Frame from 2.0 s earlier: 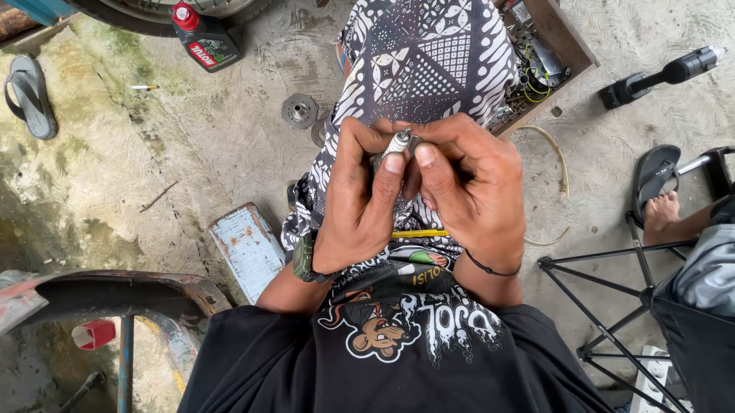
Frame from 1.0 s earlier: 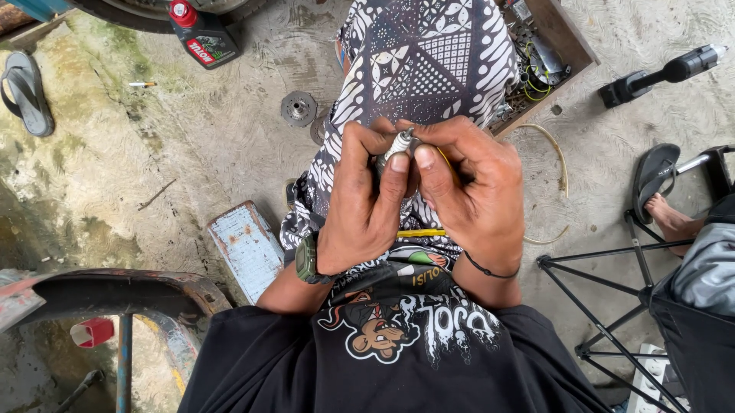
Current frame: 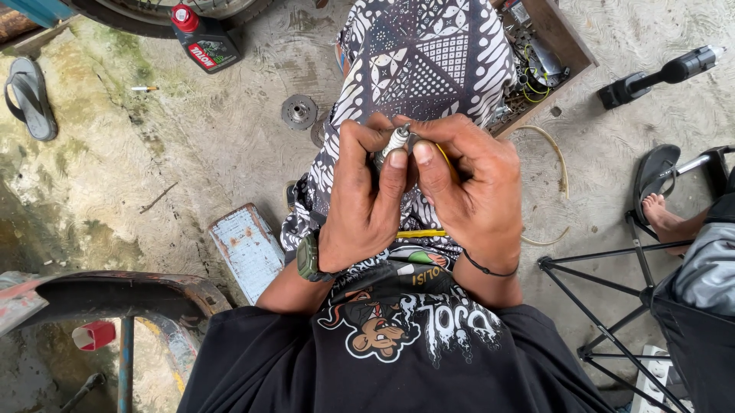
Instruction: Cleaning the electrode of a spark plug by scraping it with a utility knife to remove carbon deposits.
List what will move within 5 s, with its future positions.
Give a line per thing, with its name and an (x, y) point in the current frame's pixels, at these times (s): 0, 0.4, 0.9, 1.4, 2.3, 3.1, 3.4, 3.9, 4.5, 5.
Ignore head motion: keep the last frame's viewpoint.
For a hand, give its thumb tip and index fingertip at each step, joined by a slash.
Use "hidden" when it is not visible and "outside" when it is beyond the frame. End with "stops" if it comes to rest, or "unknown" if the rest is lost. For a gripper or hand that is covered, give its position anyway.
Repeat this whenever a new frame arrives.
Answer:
spark plug: (395, 143) (398, 146) (396, 144) (405, 135) (401, 138) (403, 138) (407, 131) (410, 133) (401, 141) (401, 134)
left hand: (395, 154)/(388, 157) (400, 162)/(392, 149) (397, 158)/(389, 151) (408, 150)/(398, 140) (405, 150)/(392, 146) (407, 150)/(394, 149) (412, 148)/(399, 137) (415, 151)/(402, 134) (406, 149)/(397, 147) (398, 147)/(395, 137)
right hand: (419, 146)/(410, 132) (417, 149)/(412, 139) (416, 147)/(409, 135) (419, 143)/(414, 137) (424, 139)/(412, 128) (426, 138)/(417, 132) (421, 139)/(414, 129) (424, 140)/(417, 135) (435, 136)/(423, 137) (412, 142)/(423, 120)

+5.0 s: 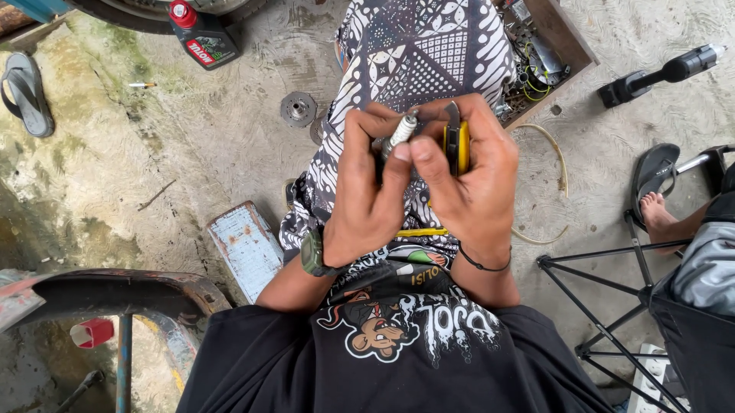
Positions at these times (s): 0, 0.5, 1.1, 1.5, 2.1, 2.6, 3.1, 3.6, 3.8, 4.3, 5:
spark plug: (401, 133) (407, 137) (408, 130) (403, 118) (392, 110) (394, 122) stops
yellow utility knife: (456, 149) (456, 145) (452, 154) (446, 153) (455, 164) stops
left hand: (398, 147)/(395, 136) (407, 146)/(402, 147) (389, 142)/(394, 164) (389, 137)/(396, 144) (383, 129)/(401, 118) (385, 143)/(400, 115) (386, 144)/(398, 113) (387, 146)/(399, 115) (389, 148)/(398, 116) (388, 147)/(399, 114) (383, 143)/(397, 115)
right hand: (412, 142)/(423, 119) (417, 133)/(403, 117) (445, 105)/(422, 112) (453, 114)/(418, 89) (423, 143)/(420, 132) (419, 144)/(416, 133) (415, 140)/(417, 133) (414, 142)/(413, 136) (417, 139)/(418, 135) (412, 140)/(414, 136) (411, 140)/(412, 136)

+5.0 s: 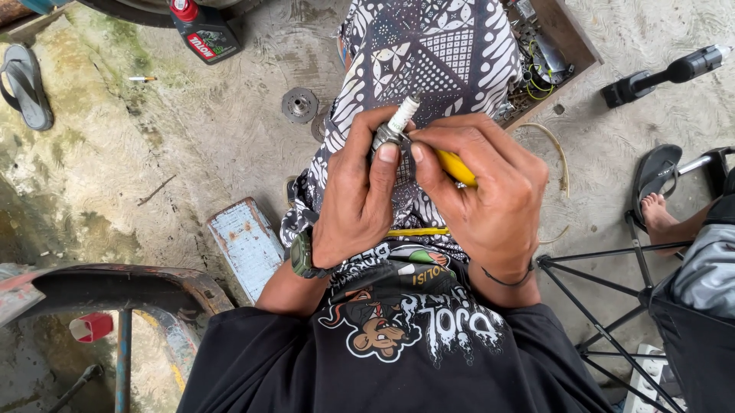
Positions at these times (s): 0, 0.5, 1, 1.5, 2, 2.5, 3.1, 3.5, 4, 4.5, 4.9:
left hand: (387, 144)/(400, 115) (382, 144)/(403, 119) (383, 144)/(404, 119) (386, 147)/(402, 116) (390, 149)/(398, 117) (393, 149)/(399, 115) (394, 151)/(401, 118) (394, 152)/(400, 117) (392, 150)/(402, 118) (389, 150)/(401, 128) (383, 152)/(404, 136)
right hand: (415, 142)/(416, 138) (416, 141)/(415, 135) (417, 142)/(418, 138) (416, 144)/(416, 137) (419, 138)/(420, 137) (416, 140)/(416, 139) (423, 134)/(425, 137) (421, 137)/(423, 135) (420, 135)/(421, 135) (416, 138)/(420, 136) (420, 137)/(429, 124)

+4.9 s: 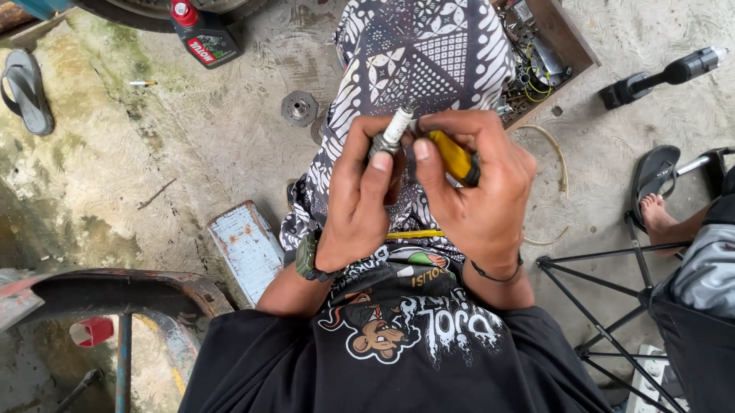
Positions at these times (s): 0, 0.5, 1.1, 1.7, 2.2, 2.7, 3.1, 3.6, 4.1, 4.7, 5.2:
spark plug: (393, 133) (392, 123) (391, 114) (390, 117) (388, 117) (387, 118) (385, 117) (386, 111) (394, 120) (399, 126) (396, 128)
yellow utility knife: (454, 157) (448, 144) (440, 139) (439, 143) (434, 150) (437, 148) (434, 150) (452, 145) (442, 138) (444, 148) (446, 154)
left hand: (384, 153)/(404, 137) (391, 128)/(397, 134) (389, 118)/(387, 129) (390, 122)/(385, 131) (387, 126)/(390, 127) (387, 126)/(384, 131) (384, 126)/(385, 131) (381, 114)/(395, 118) (379, 121)/(408, 125) (389, 141)/(403, 132) (386, 143)/(406, 135)
right hand: (420, 138)/(430, 126) (416, 127)/(421, 122) (413, 115)/(416, 121) (411, 116)/(414, 122) (405, 123)/(408, 129) (408, 122)/(411, 126) (406, 124)/(407, 128) (419, 119)/(424, 121) (404, 146)/(430, 121) (402, 153)/(435, 146) (408, 148)/(436, 156)

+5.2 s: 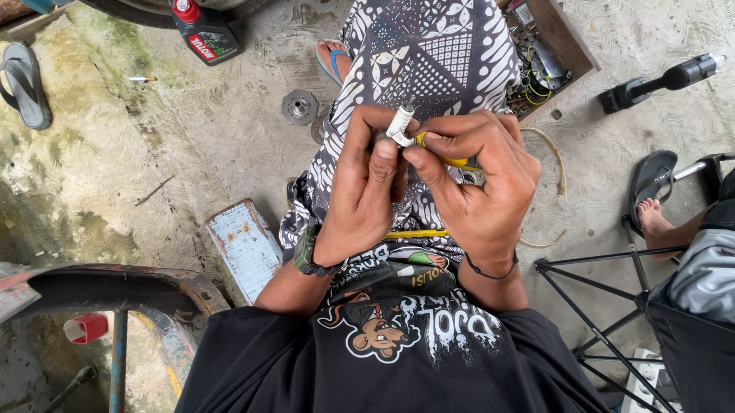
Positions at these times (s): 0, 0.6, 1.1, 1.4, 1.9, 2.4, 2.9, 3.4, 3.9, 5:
spark plug: (397, 127) (397, 130) (392, 132) (392, 132) (394, 135) (387, 137) (392, 139) (392, 141) stops
left hand: (388, 142)/(406, 134) (390, 147)/(407, 137) (386, 149)/(404, 147) (385, 151)/(405, 145) (382, 147)/(406, 148) (384, 149)/(399, 158) (384, 156)/(411, 153) (384, 158)/(409, 161) (387, 160)/(408, 164) (385, 160)/(406, 166)
right hand: (409, 147)/(437, 155) (408, 149)/(435, 158) (406, 150)/(434, 159) (402, 155)/(430, 162) (398, 158)/(428, 167) (399, 157)/(424, 171) (399, 163)/(428, 173) (400, 165)/(430, 177) stops

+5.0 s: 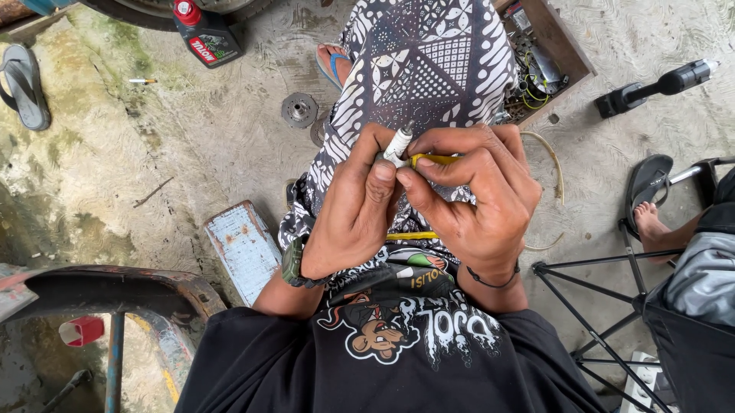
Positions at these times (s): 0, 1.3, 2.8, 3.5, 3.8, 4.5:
spark plug: (396, 147) (396, 149) (392, 149) (358, 99) (359, 99) (371, 102)
yellow utility knife: (438, 161) (439, 164) (437, 164) (397, 221) (391, 229) (387, 231)
left hand: (387, 161)/(407, 167) (390, 168)/(405, 172) (385, 156)/(398, 168) (352, 116)/(382, 97) (354, 116)/(381, 95) (369, 113)/(400, 101)
right hand: (404, 168)/(430, 181) (407, 171)/(430, 183) (404, 175)/(431, 181) (381, 229)/(383, 216) (401, 244)/(408, 229) (400, 233)/(408, 221)

